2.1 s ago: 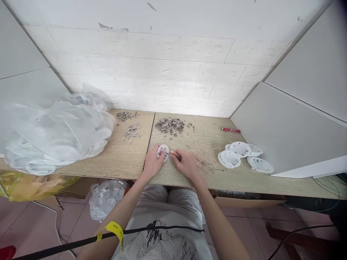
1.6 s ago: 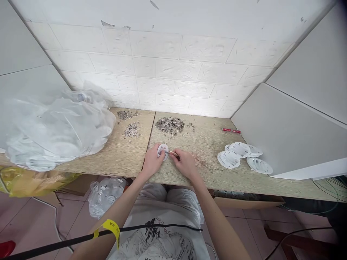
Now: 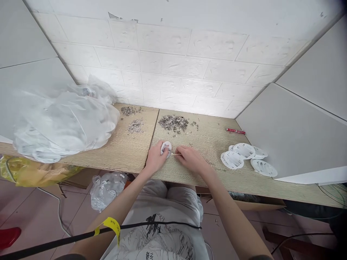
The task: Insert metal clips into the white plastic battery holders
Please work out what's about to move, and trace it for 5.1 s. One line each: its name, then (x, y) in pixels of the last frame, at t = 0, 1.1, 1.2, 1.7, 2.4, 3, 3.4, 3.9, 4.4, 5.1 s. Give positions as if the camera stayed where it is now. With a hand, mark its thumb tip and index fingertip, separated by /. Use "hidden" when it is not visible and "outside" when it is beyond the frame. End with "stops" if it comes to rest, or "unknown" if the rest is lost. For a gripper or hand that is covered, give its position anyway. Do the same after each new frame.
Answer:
round white plastic battery holder: (166, 149) (167, 149) (167, 149) (167, 149) (166, 149) (162, 148) (169, 150) (160, 161) (155, 166) (150, 153)
metal tweezers: (176, 154) (176, 152) (176, 153) (175, 152) (181, 148) (175, 150) (176, 158) (185, 148) stops
left hand: (167, 148)/(168, 146) (167, 147)/(168, 146) (167, 146)/(168, 146) (167, 147)/(168, 146) (167, 146)/(167, 147) (163, 145)/(160, 146) (165, 147)/(169, 146) (160, 156)/(161, 160) (155, 160)/(157, 163) (157, 149)/(155, 146)
right hand: (177, 154)/(177, 157) (176, 153)/(176, 155) (176, 153)/(176, 155) (175, 153)/(177, 156) (180, 149)/(178, 150) (170, 148)/(168, 147) (173, 151)/(168, 148) (185, 145)/(180, 144) stops

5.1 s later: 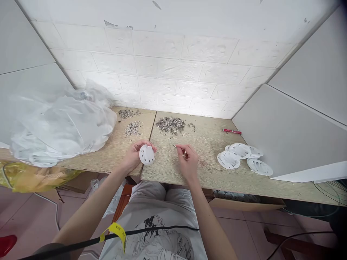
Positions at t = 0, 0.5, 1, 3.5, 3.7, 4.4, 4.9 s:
round white plastic battery holder: (147, 155) (151, 154) (154, 153) (186, 143) (167, 155) (159, 155) (161, 155)
left hand: (154, 151)/(151, 148) (154, 149)/(154, 147) (151, 151)/(151, 150) (151, 155)/(149, 129) (169, 152)/(169, 141) (160, 146)/(164, 143) (160, 145)/(165, 145)
right hand: (179, 148)/(175, 148) (177, 149)/(173, 149) (160, 157)/(157, 152) (191, 150)/(194, 154) (172, 160)/(172, 167) (199, 173)/(198, 166) (198, 188)/(193, 185)

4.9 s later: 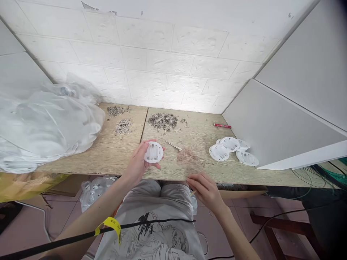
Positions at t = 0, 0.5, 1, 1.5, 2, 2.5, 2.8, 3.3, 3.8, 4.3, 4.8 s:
round white plastic battery holder: (153, 152) (162, 157) (159, 152) (158, 157) (156, 158) (155, 157) (157, 159) (160, 165) (161, 159) (159, 152) (154, 146)
short white wire with metal clip: (193, 193) (185, 166) (183, 170) (186, 164) (176, 159) (169, 158) (167, 160) hidden hidden hidden hidden
left hand: (152, 142)/(157, 142) (168, 154)/(171, 151) (167, 156)/(171, 151) (168, 155)/(169, 156) (168, 157)/(167, 158) (166, 159)/(168, 157) (168, 166)/(164, 151) (165, 175)/(166, 155) (168, 170)/(165, 152) (163, 152)/(165, 145) (157, 143)/(160, 140)
right hand: (191, 183)/(186, 180) (174, 153)/(172, 153) (172, 154)/(167, 154) (170, 154)/(169, 157) (167, 156)/(167, 160) (169, 156)/(167, 162) (169, 156)/(168, 162) (168, 154)/(167, 159) (166, 151)/(166, 156) (162, 146)/(162, 150) (158, 147)/(155, 143)

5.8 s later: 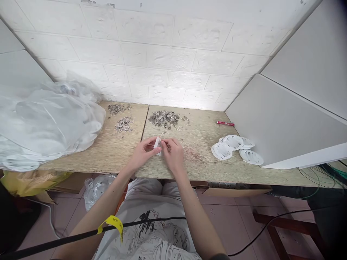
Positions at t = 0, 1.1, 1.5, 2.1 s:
round white plastic battery holder: (158, 146) (160, 151) stops
left hand: (162, 148)/(161, 138) (159, 147)/(157, 146) stops

